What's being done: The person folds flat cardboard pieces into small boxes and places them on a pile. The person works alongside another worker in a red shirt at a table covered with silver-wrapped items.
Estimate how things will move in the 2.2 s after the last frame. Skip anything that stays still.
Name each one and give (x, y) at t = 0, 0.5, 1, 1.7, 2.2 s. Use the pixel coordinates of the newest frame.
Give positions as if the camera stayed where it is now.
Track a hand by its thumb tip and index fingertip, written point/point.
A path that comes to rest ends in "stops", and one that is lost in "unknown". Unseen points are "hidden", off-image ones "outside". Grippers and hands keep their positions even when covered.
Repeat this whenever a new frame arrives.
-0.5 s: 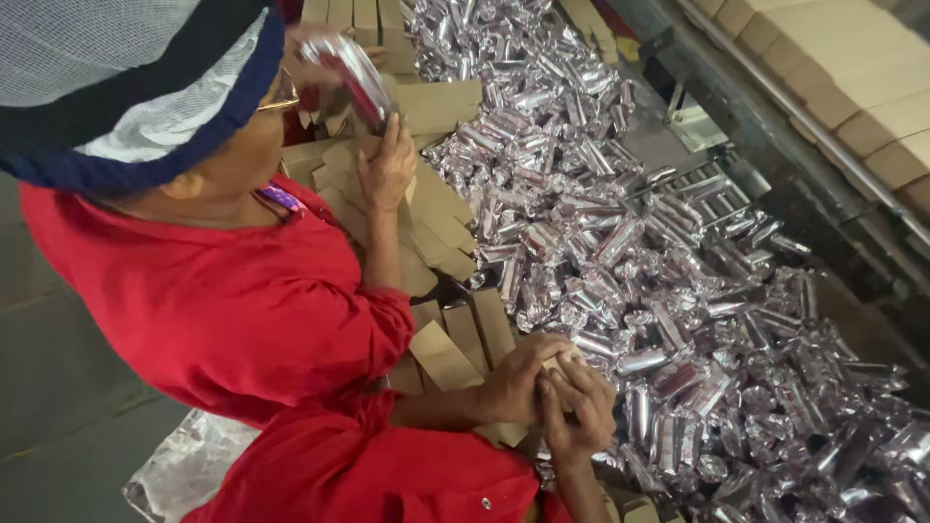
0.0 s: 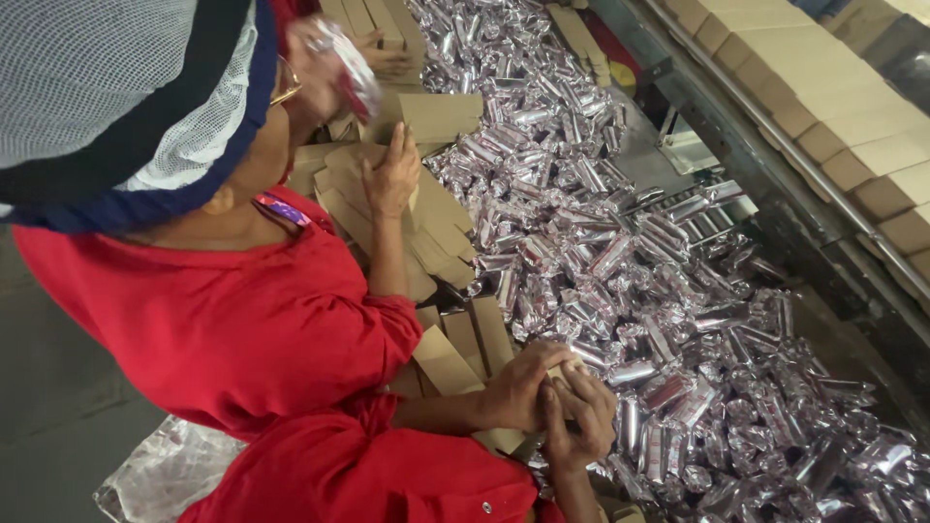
small brown cardboard box: (562, 378) (569, 394) (609, 429) (495, 378) (509, 402)
left hand: (566, 400)/(566, 352) (561, 421)/(564, 360) (530, 408)/(526, 342) (455, 428)/(428, 368) (360, 490)/(358, 496)
right hand: (548, 386)/(560, 377) (554, 392)/(568, 389) (651, 467)/(680, 456) (519, 417)/(529, 410) (576, 467)/(580, 465)

